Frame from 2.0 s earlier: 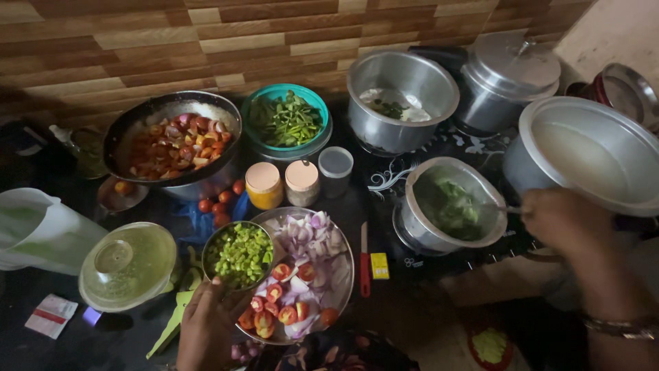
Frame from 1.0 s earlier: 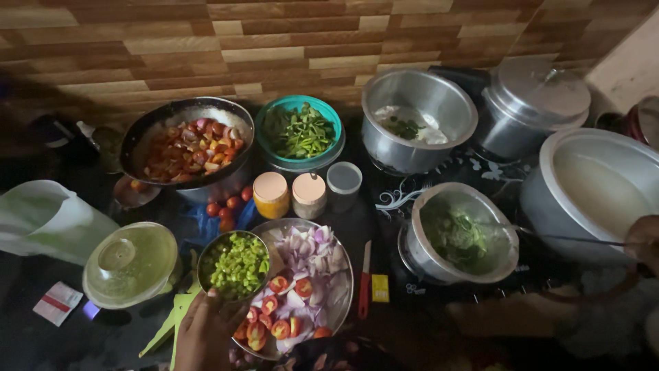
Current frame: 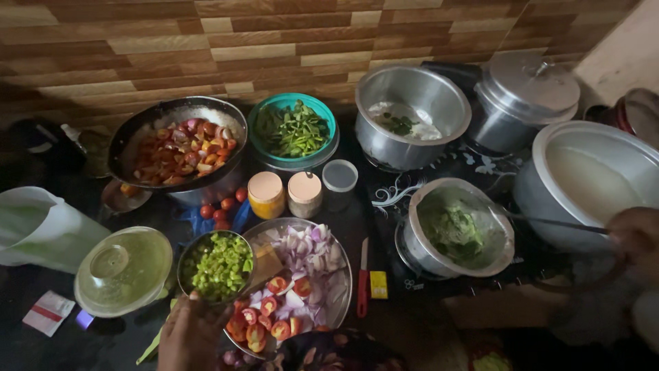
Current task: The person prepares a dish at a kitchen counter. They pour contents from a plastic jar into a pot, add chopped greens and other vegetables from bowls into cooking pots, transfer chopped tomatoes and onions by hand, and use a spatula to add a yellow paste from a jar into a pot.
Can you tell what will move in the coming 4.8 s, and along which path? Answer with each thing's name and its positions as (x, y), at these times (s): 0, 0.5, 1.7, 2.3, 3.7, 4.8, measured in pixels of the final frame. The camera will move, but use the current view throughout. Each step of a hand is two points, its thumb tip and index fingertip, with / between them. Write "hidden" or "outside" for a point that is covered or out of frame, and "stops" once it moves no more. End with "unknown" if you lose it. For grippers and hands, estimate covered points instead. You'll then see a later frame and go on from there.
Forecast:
small steel bowl for chopped chillies: (216, 267) (217, 267) (203, 285) (211, 284) (244, 262) (251, 265)
slotted metal spatula: (556, 223) hidden (420, 105) (428, 112) (477, 117) (392, 95)
left hand: (185, 298)/(198, 289) (191, 299)/(203, 290) (182, 319)/(189, 303) (188, 318)/(197, 303) (252, 295)/(241, 283) (240, 288)/(246, 281)
right hand: (594, 231)/(590, 233) (544, 136)/(537, 133) (438, 90)/(438, 94) (454, 92)/(453, 96) (503, 124)/(497, 123) (435, 120)/(429, 110)

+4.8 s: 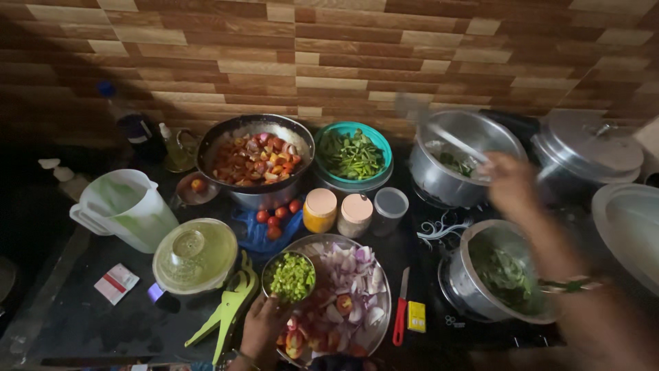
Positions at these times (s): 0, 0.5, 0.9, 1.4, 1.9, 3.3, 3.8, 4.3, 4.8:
small steel bowl for chopped chillies: (289, 277) (289, 278) (284, 282) (299, 282) (319, 292) (246, 296) (244, 303) (248, 301) (260, 294)
slotted metal spatula: (448, 138) (365, 169) (304, 164) (297, 160) stops
left hand: (277, 298)/(283, 292) (270, 299)/(273, 288) (264, 303)/(270, 291) (274, 299)/(280, 287) (291, 302)/(299, 290) (228, 324)/(232, 314) (218, 329)/(227, 324) (222, 324)/(231, 319) (234, 314)/(243, 306)
right hand: (488, 166)/(482, 157) (375, 197)/(375, 183) (334, 192)/(325, 178) (307, 261)/(306, 236) (347, 311)/(352, 279) (333, 322)/(336, 298) (327, 293)/(331, 281) (343, 335)/(353, 316) (351, 310)/(366, 286)

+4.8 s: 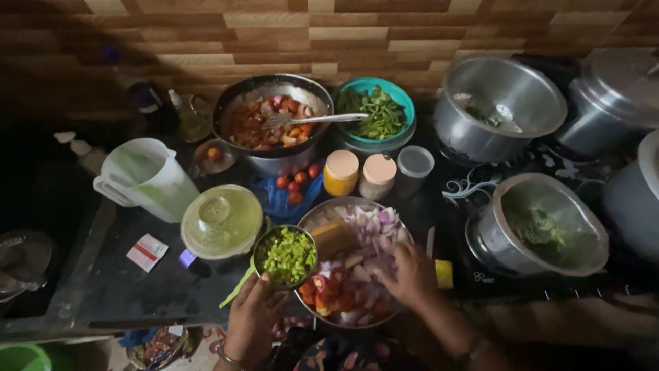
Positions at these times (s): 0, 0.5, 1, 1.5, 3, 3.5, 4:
left hand: (262, 277)/(270, 269) (263, 285)/(269, 275) (266, 289)/(270, 281) (267, 294)/(273, 283) (275, 287)/(279, 277) (272, 288)/(277, 277) (268, 288)/(274, 279)
right hand: (376, 270)/(389, 247) (355, 247)/(369, 207) (353, 260)/(342, 218) (347, 221)/(350, 210) (366, 229)/(362, 216) stops

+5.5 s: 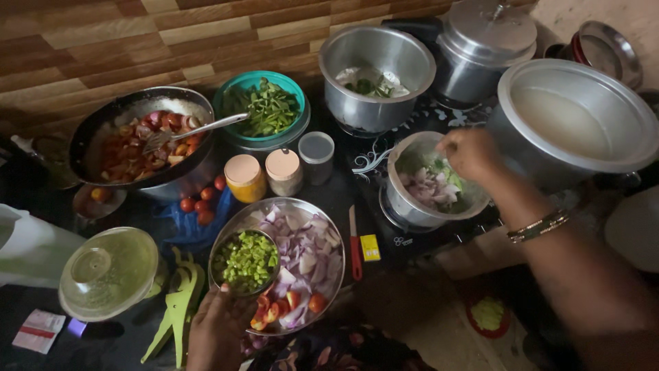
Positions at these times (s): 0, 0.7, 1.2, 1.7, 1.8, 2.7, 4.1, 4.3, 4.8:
small steel bowl for chopped chillies: (245, 263) (233, 265) (220, 276) (220, 279) (223, 278) (232, 266) (232, 264) (229, 265) (234, 260)
handful of chopped red onion: hidden hidden (304, 237) (298, 233) (301, 233) (446, 146) (432, 195) (431, 179) (435, 192)
left hand: (221, 289)/(232, 276) (209, 296)/(221, 284) (199, 309)/(208, 293) (198, 311)/(207, 296) (200, 309)/(208, 295) (210, 294)/(221, 282) (207, 295)/(218, 284) (206, 298)/(216, 283) (212, 291)/(222, 278)
right hand: (443, 155)/(439, 150) (336, 245)/(328, 239) (326, 259)/(299, 221) (302, 249)/(293, 244) (306, 244)/(293, 239) (439, 143)/(438, 131) (417, 176)/(415, 173) (425, 163)/(426, 161) (420, 180)/(424, 174)

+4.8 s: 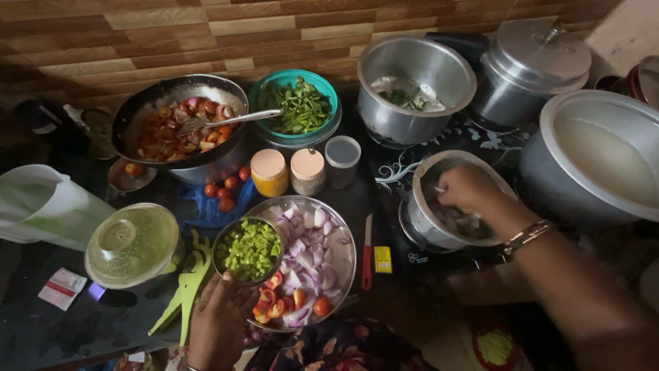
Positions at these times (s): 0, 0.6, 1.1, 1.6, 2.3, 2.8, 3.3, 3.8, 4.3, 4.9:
small steel bowl for chopped chillies: (248, 251) (247, 250) (243, 258) (228, 267) (222, 266) (222, 269) (247, 259) (308, 232) (345, 230) (437, 56)
left hand: (223, 278)/(234, 267) (220, 278)/(233, 268) (220, 287)/(230, 277) (205, 299)/(214, 291) (200, 298)/(209, 285) (199, 298)/(210, 290) (224, 290)/(230, 277) (281, 252)/(293, 247) (321, 245)/(303, 221) (332, 254)/(330, 240)
right hand: (443, 199)/(448, 193) (464, 180)/(469, 175) (305, 268)/(293, 235) (302, 270)/(289, 225) (294, 246)/(291, 235) (302, 231)/(294, 223) (311, 226)/(311, 221) (343, 200)/(309, 211) (383, 206)/(335, 205) (458, 22)/(439, 24)

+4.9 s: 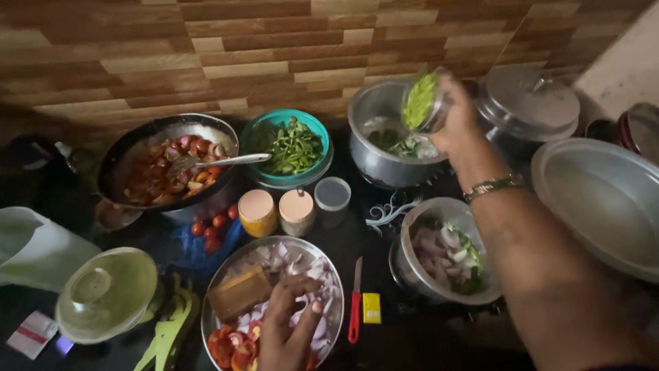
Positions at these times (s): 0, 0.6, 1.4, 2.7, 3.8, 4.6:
small steel bowl for chopped chillies: (426, 102) (408, 100) (428, 89) (239, 281) stops
left hand: (318, 305)/(316, 289) (304, 300)/(302, 286) (309, 297)/(307, 282) (225, 303)/(217, 290) (226, 304)/(222, 296) (228, 301)/(228, 295)
right hand: (445, 73)/(428, 71) (393, 119)/(402, 80) (464, 75)/(432, 74) (312, 313)/(311, 254) (306, 286)/(303, 279) (295, 264)/(295, 248)

